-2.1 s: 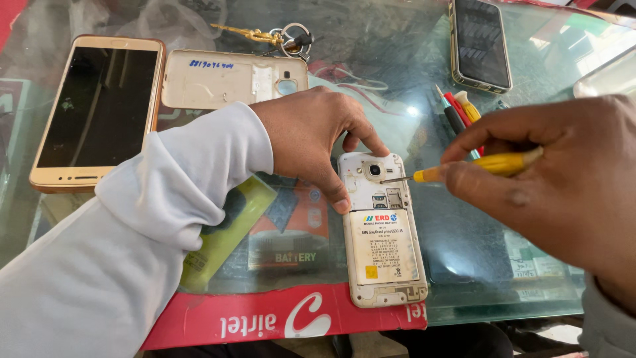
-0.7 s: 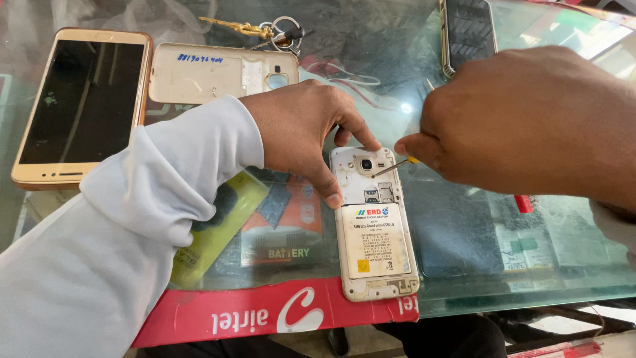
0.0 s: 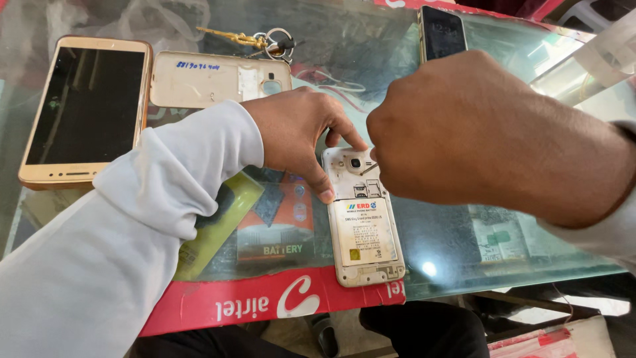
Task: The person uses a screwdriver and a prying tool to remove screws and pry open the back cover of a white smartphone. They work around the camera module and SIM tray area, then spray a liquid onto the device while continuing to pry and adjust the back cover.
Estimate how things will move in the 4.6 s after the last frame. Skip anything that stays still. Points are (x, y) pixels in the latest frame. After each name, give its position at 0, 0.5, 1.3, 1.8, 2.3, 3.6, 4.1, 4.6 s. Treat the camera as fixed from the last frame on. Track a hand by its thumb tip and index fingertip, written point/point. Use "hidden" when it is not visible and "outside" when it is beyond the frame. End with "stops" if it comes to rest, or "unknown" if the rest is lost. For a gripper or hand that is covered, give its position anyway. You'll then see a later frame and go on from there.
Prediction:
yellow-handled screwdriver: (372, 167) (372, 166) (367, 168) (370, 167) (467, 165) (443, 189) stops
clear spray bottle: (591, 68) (591, 68) (591, 68) (591, 68) (591, 68) (595, 74) (589, 89) hidden
right hand: (419, 160)/(436, 153) (386, 187)/(424, 153) (382, 145)/(397, 139) (415, 147)/(382, 139) (471, 172)/(444, 144) (580, 52)/(619, 30) (580, 65)/outside unknown

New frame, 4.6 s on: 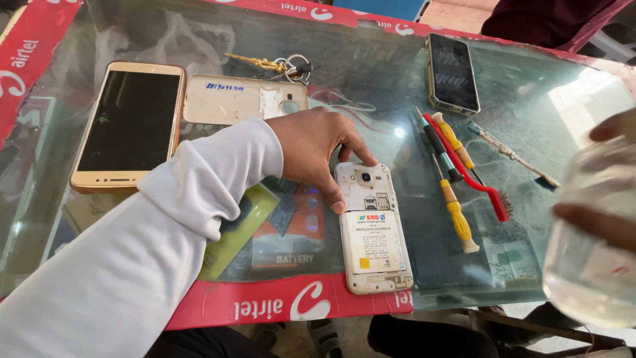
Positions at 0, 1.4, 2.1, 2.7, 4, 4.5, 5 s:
clear spray bottle: hidden (480, 271) (480, 274) (481, 276) (552, 105) stops

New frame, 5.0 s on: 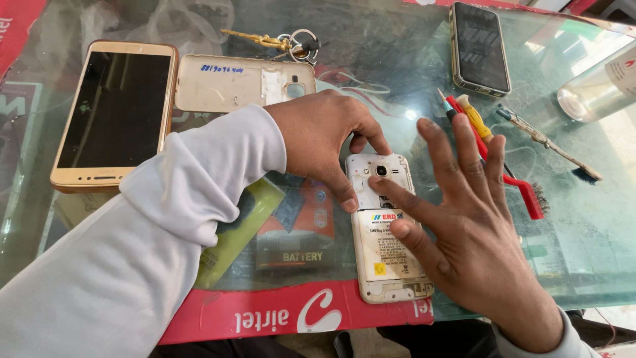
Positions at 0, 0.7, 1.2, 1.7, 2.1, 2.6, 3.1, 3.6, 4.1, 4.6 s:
right hand: (392, 222)/(376, 184) (428, 225)/(392, 185) (430, 225)/(394, 183) (414, 250)/(380, 198) (409, 240)/(387, 191) (417, 231)/(388, 194) (418, 226)/(389, 188) (447, 202)/(423, 164) (407, 216)/(391, 189) (404, 218)/(391, 185)

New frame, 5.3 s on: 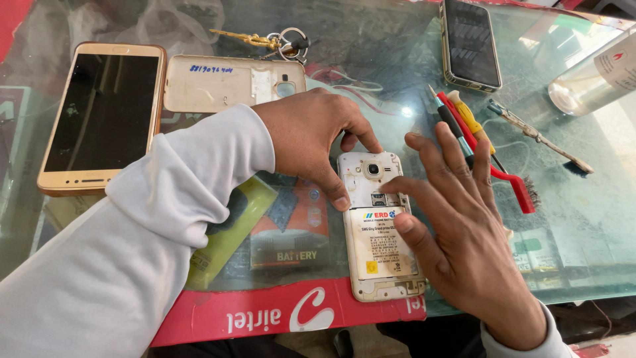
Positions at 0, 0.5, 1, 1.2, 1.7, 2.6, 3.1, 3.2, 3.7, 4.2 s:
worn toothbrush with dark bristles: (539, 137) (539, 137) (532, 126) (565, 116) (421, 217) (417, 193) (420, 207) (420, 202) (415, 201) (412, 187)
right hand: (396, 215)/(390, 187) (479, 188)/(490, 193) (538, 136)/(552, 130) (562, 118)/(564, 116) (427, 252)/(421, 216) (423, 230)/(406, 202) (442, 234)/(414, 203) (443, 231)/(415, 205) (440, 223)/(419, 202) (427, 216)/(409, 188)

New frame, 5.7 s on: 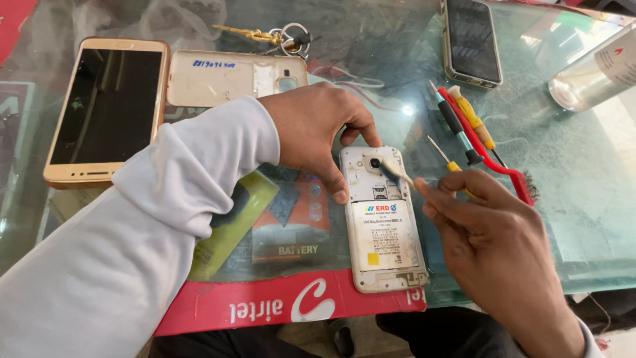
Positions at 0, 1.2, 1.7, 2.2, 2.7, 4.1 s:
worn toothbrush with dark bristles: (419, 187) (549, 154) (546, 158) stops
black and teal precision screwdriver: (455, 123) (455, 123) (455, 123) (455, 123) (455, 123) (435, 153)
right hand: (438, 229)/(418, 208) (542, 165)/(551, 147) (578, 164)/(573, 158) (492, 203)/(507, 191) (457, 150)/(481, 137) (445, 140)/(492, 102)

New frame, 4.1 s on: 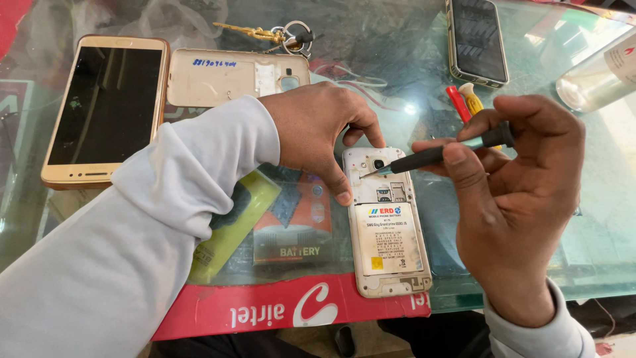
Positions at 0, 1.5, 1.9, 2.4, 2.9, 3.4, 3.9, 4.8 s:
black and teal precision screwdriver: (439, 154) (430, 155) (441, 163) (438, 186) (435, 202) (434, 186) (440, 207) (447, 184)
right hand: (451, 141)/(500, 102) (431, 141)/(414, 144) (420, 155)/(415, 153) (392, 170)/(397, 166) (387, 179)/(387, 185) (400, 163)/(385, 178) (395, 198)/(402, 189) (402, 180)/(401, 173)

